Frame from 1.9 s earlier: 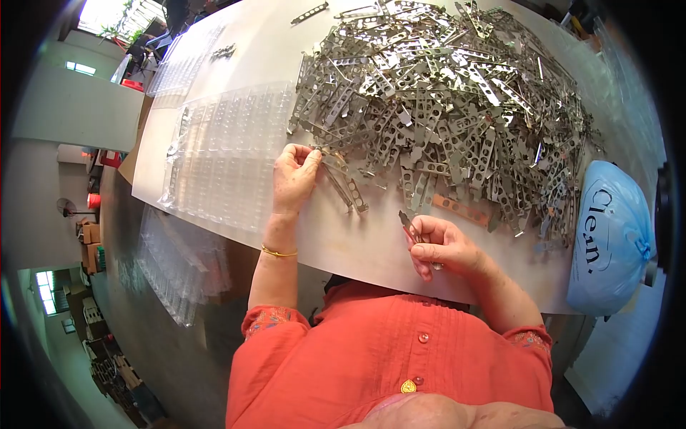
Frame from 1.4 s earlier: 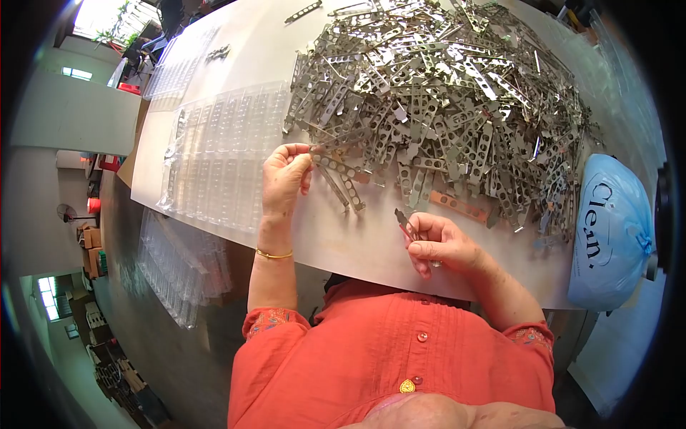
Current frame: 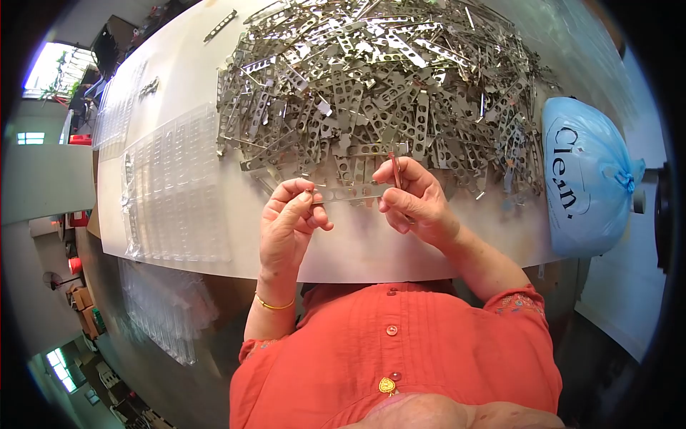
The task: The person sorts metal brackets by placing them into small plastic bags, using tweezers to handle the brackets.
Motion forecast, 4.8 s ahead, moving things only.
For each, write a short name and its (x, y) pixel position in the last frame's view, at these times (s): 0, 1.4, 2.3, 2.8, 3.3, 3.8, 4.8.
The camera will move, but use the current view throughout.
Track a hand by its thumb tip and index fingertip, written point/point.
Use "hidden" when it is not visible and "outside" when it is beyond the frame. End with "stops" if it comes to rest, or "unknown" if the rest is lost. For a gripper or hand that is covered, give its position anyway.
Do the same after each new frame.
perforated metal bracket: (397, 175) (412, 179) (409, 182) (398, 179) (391, 188) (393, 178) (417, 166)
perforated metal bracket: (348, 194) (382, 210) (373, 220) (376, 226) (381, 230) (380, 206) (363, 177)
left hand: (304, 196)/(310, 182) (364, 232)/(376, 246) (356, 229)/(375, 248) (371, 244)/(366, 256) (379, 236)/(377, 247) (383, 215)/(380, 202) (357, 168)/(367, 177)
right hand: (392, 190)/(380, 175) (402, 161)/(397, 177) (395, 168)/(395, 179) (394, 181)/(380, 187) (387, 197)/(374, 196) (383, 186)/(379, 181) (417, 148)/(404, 145)

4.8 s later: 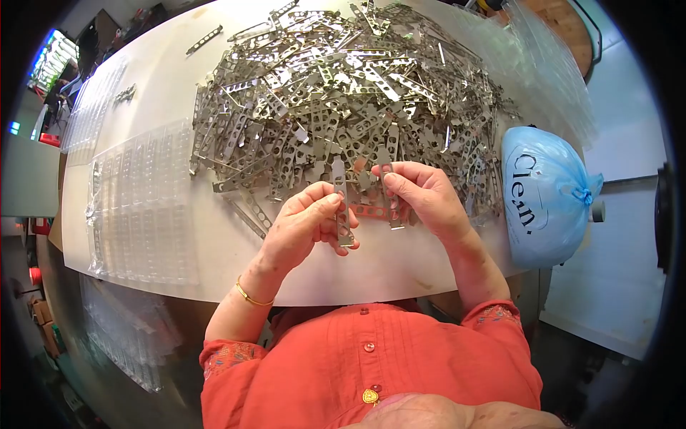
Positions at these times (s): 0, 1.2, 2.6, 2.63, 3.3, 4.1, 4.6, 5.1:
perforated metal bracket: (389, 193) (379, 150) (375, 156) (375, 156) (378, 150) (370, 165) (380, 148) (377, 154)
perforated metal bracket: (342, 203) (356, 149) (360, 155) (360, 156) (357, 152) (362, 164) (363, 164) (360, 156)
left hand: (334, 194)/(343, 203) (348, 139)/(356, 148) (353, 147)/(361, 153) (353, 147)/(361, 153) (350, 144)/(358, 150) (361, 156)/(365, 166) (361, 156)/(364, 147) (360, 156)/(353, 123)
right hand: (390, 176)/(377, 173) (384, 144)/(369, 136) (380, 148)/(370, 144) (380, 148)/(370, 144) (384, 144)/(376, 139) (377, 152)/(376, 155) (386, 144)/(387, 147) (382, 143)/(384, 148)

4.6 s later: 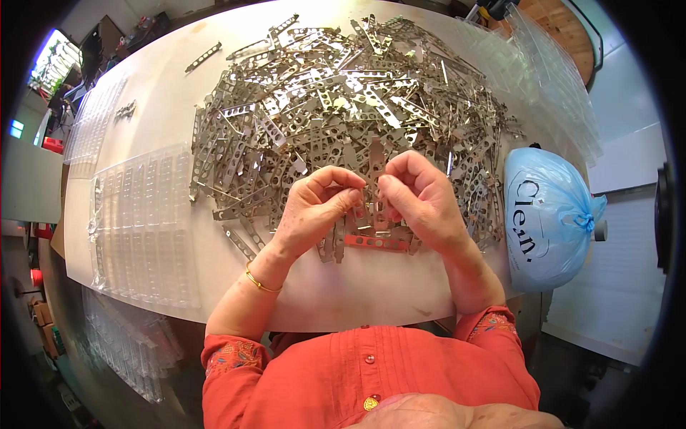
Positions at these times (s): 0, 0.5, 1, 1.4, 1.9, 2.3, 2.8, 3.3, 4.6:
perforated metal bracket: (361, 199) (359, 191) (361, 194) (361, 195) (361, 196) (361, 197) (360, 196) (360, 197) (369, 225)
left hand: (359, 192)/(363, 182) (358, 193)/(352, 155) (361, 199)/(357, 160) (360, 199)/(356, 160) (361, 199)/(356, 164) (361, 200)/(355, 163) (361, 199)/(355, 165) (361, 200)/(356, 163) (366, 207)/(368, 209)

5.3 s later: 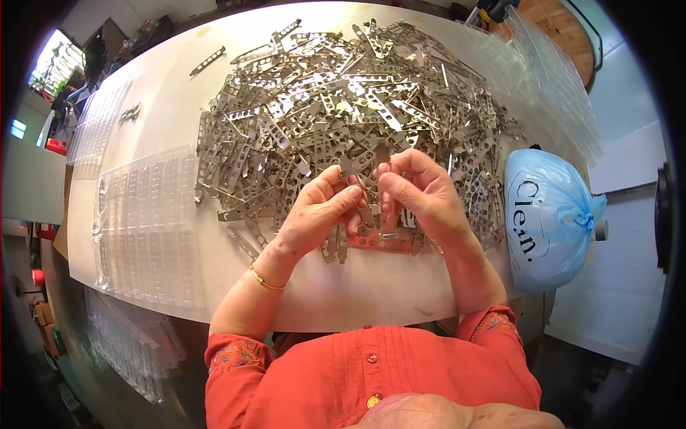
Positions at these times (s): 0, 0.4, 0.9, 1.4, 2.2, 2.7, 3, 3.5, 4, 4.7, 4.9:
perforated metal bracket: (385, 188) (370, 204) (368, 206) (366, 210) (364, 212) (362, 211) (362, 212) (365, 220) (363, 220) (364, 223) (365, 225)
perforated metal bracket: (359, 198) (363, 206) (362, 207) (363, 211) (361, 212) (360, 211) (360, 212) (363, 220) stops
left hand: (360, 188)/(360, 186) (355, 185)/(359, 192) (354, 186)/(357, 192) (354, 192)/(354, 198) (355, 193)/(359, 200) (354, 190)/(368, 195) (355, 189)/(368, 197) (358, 192)/(373, 202) (354, 194)/(370, 196) (359, 196)/(372, 201) (363, 198)/(377, 204)
right hand: (389, 176)/(388, 173) (371, 189)/(376, 193) (368, 193)/(376, 200) (365, 203)/(369, 188) (364, 215)/(355, 167) (379, 200)/(378, 164) (392, 290)/(399, 283) (428, 406)/(438, 412) (431, 391)/(444, 389) (576, 225)/(575, 224) (568, 230)/(572, 227)

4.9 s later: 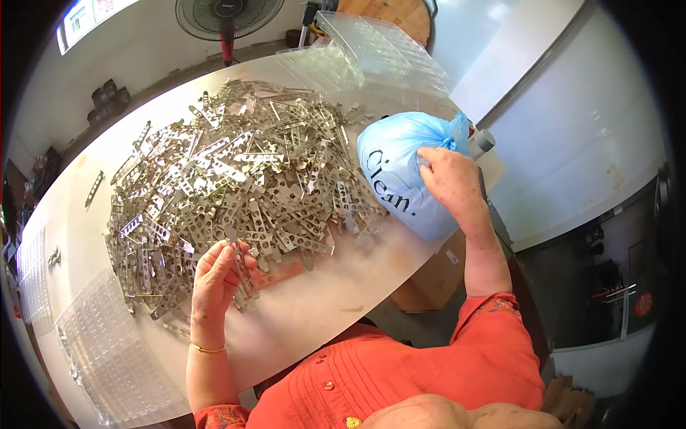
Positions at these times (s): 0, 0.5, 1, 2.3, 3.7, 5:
perforated metal bracket: (241, 267) (243, 268) (242, 268) (235, 279) (230, 270) (225, 268)
perforated metal bracket: (239, 267) (241, 268) (240, 268) (234, 280) (228, 271) (224, 268)
small clear plastic bag: hidden hidden hidden (265, 226) (281, 222) (282, 206)
left hand: (229, 248)/(242, 247) (229, 247)/(242, 247) (228, 246)/(241, 246) (241, 250)/(252, 258) (240, 248)/(243, 246) (233, 246)/(239, 249)
right hand: (427, 165)/(431, 160) (433, 157)/(438, 150) (426, 161)/(427, 161) (287, 287)/(284, 282) (323, 166)/(320, 168) (327, 156)/(326, 158)

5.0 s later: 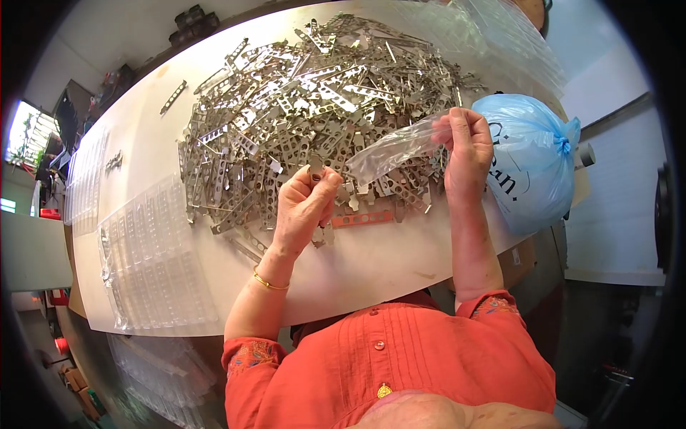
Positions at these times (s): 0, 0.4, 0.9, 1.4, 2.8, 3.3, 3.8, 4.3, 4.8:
perforated metal bracket: (317, 196) (319, 196) (301, 186) (307, 192) (309, 191) (314, 191) stops
perforated metal bracket: (316, 196) (318, 196) (300, 186) (306, 192) (308, 191) (313, 191) stops
small clear plastic bag: (397, 148) (387, 151) (372, 146) (374, 152) (385, 166) (386, 161) (392, 165) (399, 155) (405, 135)
left hand: (334, 175)/(338, 180) (339, 178)/(345, 172) (317, 168)/(320, 169) (321, 170)/(332, 167) (324, 171)/(330, 155) (331, 177)/(336, 152) (337, 176)/(339, 150) (344, 181)/(344, 153) (334, 174)/(344, 161)
right hand: (457, 111)/(454, 113) (446, 115)/(442, 116) (437, 124)/(432, 125) (436, 124)/(429, 126) (436, 143)/(430, 146) (443, 135)/(438, 143) (401, 167)/(396, 160) (410, 140)/(400, 148) (422, 114)/(416, 122)

